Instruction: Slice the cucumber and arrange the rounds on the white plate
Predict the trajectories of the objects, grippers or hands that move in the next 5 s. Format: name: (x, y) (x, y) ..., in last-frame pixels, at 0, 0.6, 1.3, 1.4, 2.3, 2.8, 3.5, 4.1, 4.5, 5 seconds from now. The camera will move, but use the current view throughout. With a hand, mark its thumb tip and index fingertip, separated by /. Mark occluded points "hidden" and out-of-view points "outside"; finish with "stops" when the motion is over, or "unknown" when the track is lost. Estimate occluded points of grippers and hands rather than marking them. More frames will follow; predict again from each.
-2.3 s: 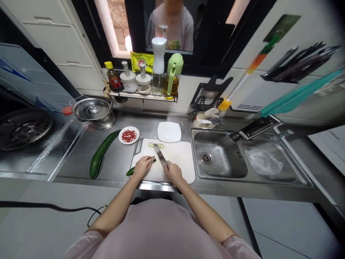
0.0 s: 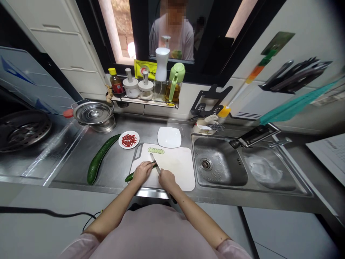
kitchen knife with black handle: (157, 168) (157, 168) (156, 166) (158, 165) (170, 170) (172, 172) (176, 174) (176, 172) (175, 170) (175, 169)
cucumber round: hidden hidden hidden hidden (155, 163) (161, 160) (165, 153) stops
left hand: (152, 167)/(155, 164) (152, 166)/(155, 164) (152, 166)/(154, 163) (152, 166)/(152, 161) (161, 165)/(160, 163) (159, 158)/(161, 158) (163, 151)/(165, 150) (162, 148)/(163, 149) (152, 153)/(153, 153) (150, 176)/(149, 162)
right hand: (162, 174)/(161, 173) (161, 174)/(160, 174) (160, 171)/(160, 171) (163, 171)/(162, 171) (173, 171)/(169, 165) (178, 174)/(173, 167) (183, 177)/(180, 171) (182, 176)/(180, 169) stops

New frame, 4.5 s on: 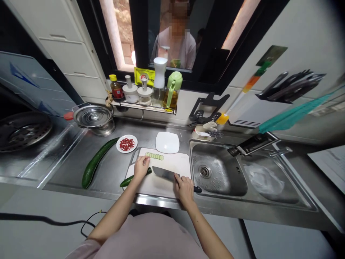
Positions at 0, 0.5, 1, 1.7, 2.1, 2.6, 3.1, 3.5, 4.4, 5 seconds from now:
kitchen knife with black handle: (171, 176) (171, 175) (172, 175) (172, 174) (171, 174) (172, 177) (175, 182) (175, 182) (165, 179) (160, 181)
short cucumber with cut end: (135, 178) (135, 177) (134, 175) (132, 155) (132, 155) stops
cucumber round: (162, 158) (162, 158) (162, 158) (162, 158) (162, 158) (162, 158) (162, 158) (162, 157) (147, 169) (147, 169)
left hand: (148, 158)/(149, 158) (145, 182)/(145, 167) (138, 176)/(141, 168) (138, 154)/(136, 148) (139, 154)/(136, 148) (154, 154)/(154, 151) (160, 157)/(162, 156) (161, 157)/(162, 157) (142, 168)/(144, 165) (143, 169)/(145, 167)
right hand: (178, 181)/(175, 174) (178, 181)/(175, 174) (178, 181)/(175, 174) (178, 180)/(175, 173) (177, 180)/(175, 173) (178, 184)/(176, 176) (181, 188)/(179, 179) (181, 188)/(179, 179) (168, 183)/(169, 183) (165, 186)/(164, 185)

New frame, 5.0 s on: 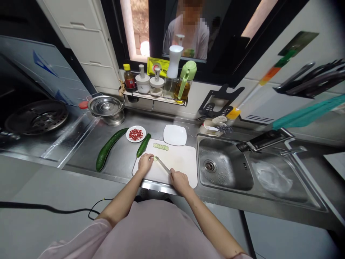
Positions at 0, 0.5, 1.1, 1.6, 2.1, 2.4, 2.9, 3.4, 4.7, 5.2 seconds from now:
kitchen knife with black handle: (168, 170) (167, 170) (166, 171) (166, 169) (166, 170) (166, 169) (172, 176) (180, 171) (185, 171) (180, 172)
cucumber round: (167, 148) (167, 148) (167, 148) (167, 148) (167, 148) (167, 148) (167, 148) (167, 148) (168, 148) (160, 158)
left hand: (152, 158)/(153, 157) (152, 158)/(154, 156) (152, 157)/(154, 156) (152, 158)/(154, 156) (152, 158)/(154, 156) (152, 159)/(155, 156) (154, 158)/(156, 157) (152, 158)/(153, 155) (166, 147)/(168, 148) (159, 157)/(159, 155)
right hand: (172, 175)/(172, 174) (172, 175)/(172, 174) (173, 177)/(170, 175) (173, 177)/(169, 174) (173, 176)/(169, 173) (174, 176)/(169, 172) (179, 182)/(175, 179) (184, 177)/(182, 177) (189, 176)/(187, 177) (183, 177)/(183, 177)

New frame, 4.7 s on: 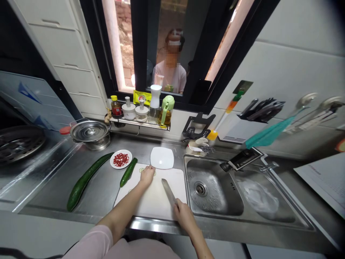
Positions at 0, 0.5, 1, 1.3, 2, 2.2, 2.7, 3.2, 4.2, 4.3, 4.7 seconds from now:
kitchen knife with black handle: (172, 199) (166, 200) (157, 201) (157, 202) (156, 199) (156, 198) (154, 197) (154, 196) (158, 201) (159, 203) (163, 203)
cucumber round: (154, 173) (146, 185) (143, 186) stops
left hand: (152, 172)/(154, 172) (144, 184)/(144, 182) (138, 184)/(140, 181) (139, 184)/(140, 182) stops
right hand: (176, 205)/(174, 206) (170, 206)/(170, 207) (161, 207)/(161, 207) (161, 207)/(161, 207) (162, 205)/(160, 204) (162, 204)/(160, 203) (162, 203)/(159, 202) (161, 202)/(158, 201) (165, 208)/(162, 207) (166, 210)/(163, 208) (167, 209)/(167, 209)

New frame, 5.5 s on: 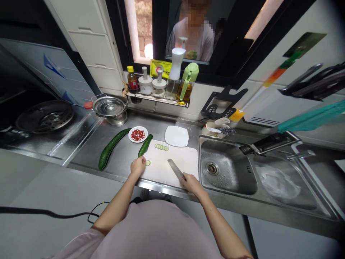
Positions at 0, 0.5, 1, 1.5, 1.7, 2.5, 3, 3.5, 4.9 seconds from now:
kitchen knife with black handle: (179, 173) (182, 171) (183, 172) (182, 172) (180, 173) (172, 175) (171, 174) (170, 174) (168, 172)
cucumber round: (167, 148) (167, 148) (167, 149) (164, 153) (160, 158) (158, 161) stops
left hand: (145, 162)/(145, 162) (160, 152)/(161, 149) (166, 148)/(167, 148) (162, 152)/(162, 152) (159, 158)/(159, 157) (155, 159)/(156, 159) stops
right hand: (183, 178)/(182, 180) (186, 178)/(185, 179) (188, 179)/(186, 180) (186, 179)/(185, 179) (183, 178)/(183, 179) (177, 180)/(176, 181) (177, 181)/(175, 181) (176, 180)/(174, 179) (174, 177)/(172, 176)

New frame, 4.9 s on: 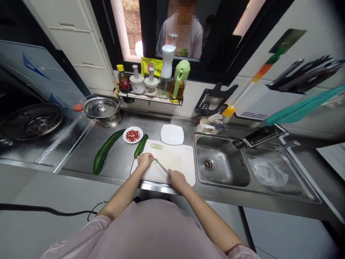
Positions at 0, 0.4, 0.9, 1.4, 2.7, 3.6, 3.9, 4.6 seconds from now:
kitchen knife with black handle: (165, 170) (169, 174) (175, 176) (177, 172) (182, 171) (181, 171) (180, 171) (176, 172)
cucumber round: (161, 147) (161, 147) (161, 147) (161, 147) (161, 147) (162, 147) (161, 149) (153, 160)
left hand: (152, 158)/(153, 159) (152, 159)/(154, 159) (153, 160)/(155, 160) (155, 161)/(155, 161) (160, 147)/(161, 144) (160, 147)/(161, 147) (160, 148)/(161, 148) (150, 158)/(152, 158)
right hand: (171, 175)/(169, 175) (175, 179)/(173, 179) (179, 182)/(178, 181) (181, 178)/(180, 179) (185, 176)/(184, 177) (184, 177)/(183, 178) (183, 177)/(183, 178) (179, 176)/(179, 177)

